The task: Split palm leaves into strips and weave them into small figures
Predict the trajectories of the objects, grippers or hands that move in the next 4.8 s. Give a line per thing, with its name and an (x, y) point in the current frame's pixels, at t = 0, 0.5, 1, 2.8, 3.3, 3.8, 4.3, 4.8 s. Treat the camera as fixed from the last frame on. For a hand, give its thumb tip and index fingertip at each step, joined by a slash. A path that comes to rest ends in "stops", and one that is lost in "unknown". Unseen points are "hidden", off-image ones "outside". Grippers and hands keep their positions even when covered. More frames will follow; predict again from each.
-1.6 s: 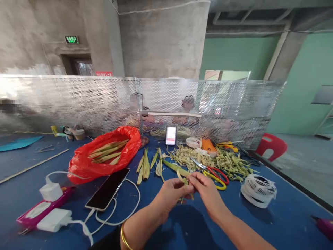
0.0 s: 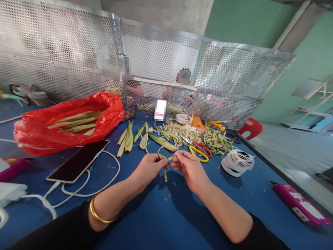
small woven palm leaf figure: (164, 162) (159, 160) (157, 157) (175, 130) (170, 140) (171, 149) (180, 157) (182, 158)
scissors with red and yellow handles: (195, 148) (193, 146) (195, 149) (200, 143) (195, 147) (193, 154) (195, 152) (195, 152)
left hand: (170, 160)/(168, 166) (165, 157)/(163, 163) (163, 154)/(160, 160) (183, 124)/(181, 126) (175, 135)/(173, 132) (174, 151)/(167, 150) (183, 161)/(177, 160) (184, 161)/(182, 162)
right hand: (176, 153)/(176, 157) (201, 152)/(198, 147) (203, 156)/(200, 144) (190, 140)/(188, 143) (191, 145)/(190, 144) (193, 148)/(191, 149) (183, 149)/(182, 158) (183, 152)/(184, 158)

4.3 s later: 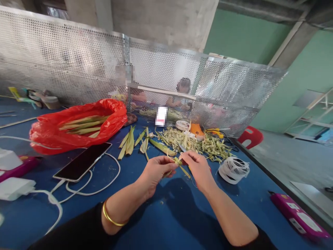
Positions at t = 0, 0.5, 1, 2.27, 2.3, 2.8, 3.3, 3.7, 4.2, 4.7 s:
small woven palm leaf figure: (177, 161) (179, 162) (180, 158) (174, 164) (174, 164) (177, 165) (174, 160) (174, 162) (163, 159) (161, 155)
scissors with red and yellow handles: (188, 156) (188, 156) (188, 156) (188, 156) (188, 156) (188, 156) (188, 156) (188, 156) (192, 160) (197, 155)
left hand: (180, 165)/(174, 163) (181, 164)/(179, 166) (180, 160)/(179, 165) (170, 156)/(168, 161) (170, 156)/(167, 161) (177, 161)/(176, 161) (177, 158)/(175, 161) (179, 161)/(176, 164) (169, 153)/(167, 157) (166, 150)/(164, 152)
right hand: (180, 154)/(180, 162) (180, 156)/(181, 162) (183, 152)/(182, 160) (176, 161)/(177, 166) (176, 161)/(177, 166) (177, 159)/(178, 165) (179, 159)/(179, 162) (179, 161)/(180, 165) (196, 165)/(194, 159) (194, 159)/(191, 150)

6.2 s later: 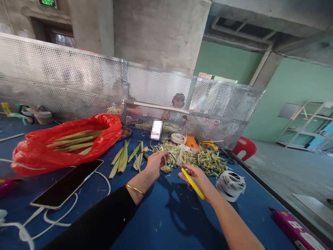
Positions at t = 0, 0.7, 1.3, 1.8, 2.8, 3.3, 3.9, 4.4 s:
right hand: (178, 175)/(178, 170) (178, 175)/(178, 169) (177, 174)/(184, 178) (176, 173)/(177, 174) (175, 170)/(179, 176) (174, 171)/(179, 175) (174, 172)/(180, 176) (179, 170)/(178, 165)

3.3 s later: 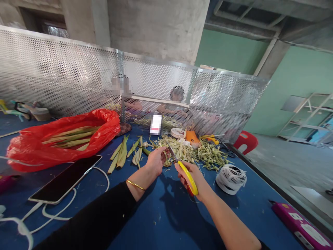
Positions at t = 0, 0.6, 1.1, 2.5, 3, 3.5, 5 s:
small woven palm leaf figure: (166, 153) (166, 153) (164, 151) (165, 146) (165, 146) (165, 146) (181, 160)
scissors with red and yellow handles: (182, 169) (182, 169) (186, 165) (184, 166) (184, 166) (184, 165) (193, 157)
left hand: (165, 148)/(165, 148) (166, 147)/(165, 148) (166, 145)/(164, 146) (165, 143)/(165, 143) (164, 143)/(165, 142) (164, 143)/(166, 143) (184, 167)/(183, 159)
right hand: (173, 165)/(178, 169) (172, 166)/(179, 171) (178, 164)/(177, 160) (179, 166)/(179, 159) (180, 167)/(178, 162) (179, 167)/(177, 163) (185, 161)/(186, 153)

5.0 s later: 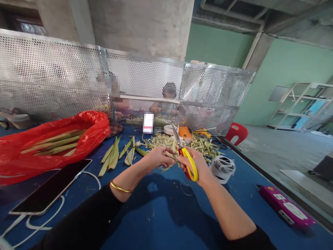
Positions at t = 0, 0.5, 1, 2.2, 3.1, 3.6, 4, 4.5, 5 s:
small woven palm leaf figure: (172, 156) (174, 159) (163, 149) (155, 147) (158, 149) (173, 159) (170, 167) (165, 168) (162, 170)
scissors with red and yellow handles: (184, 153) (186, 152) (187, 154) (180, 163) (184, 164) (186, 171) stops
left hand: (175, 163)/(175, 155) (178, 153)/(176, 155) (170, 148)/(167, 150) (162, 149)/(161, 151) (164, 145)/(161, 145) (174, 155)/(170, 157) (172, 170)/(171, 171) (169, 166)/(170, 171) (164, 164)/(162, 164)
right hand: (175, 157)/(177, 149) (177, 154)/(180, 148) (180, 158)/(179, 150) (179, 168)/(175, 160) (186, 167)/(186, 161) (175, 154)/(177, 162) (171, 160)/(174, 167) (170, 163)/(170, 168) (164, 168)/(164, 172)

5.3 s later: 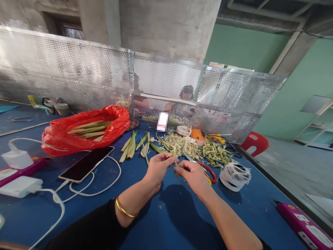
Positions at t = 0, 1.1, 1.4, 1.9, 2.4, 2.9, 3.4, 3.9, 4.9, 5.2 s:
small woven palm leaf figure: (175, 162) (173, 163) (174, 166) (175, 167) (172, 162) (170, 160) (174, 161) (177, 158) (184, 166) (184, 168)
left hand: (179, 157)/(176, 160) (178, 158)/(171, 161) (178, 158)/(171, 160) (178, 159)/(172, 161) (177, 161)/(173, 161) (176, 160)/(172, 158) (179, 161)/(173, 161) (181, 169)/(177, 156) (182, 173)/(182, 175) (181, 173)/(181, 179)
right hand: (175, 167)/(177, 173) (173, 171)/(179, 176) (177, 168)/(178, 173) (180, 168)/(178, 171) (181, 164)/(179, 166) (175, 169)/(177, 176) (177, 165)/(178, 166) (180, 162)/(181, 158) (184, 160)/(186, 163) (183, 160)/(186, 164)

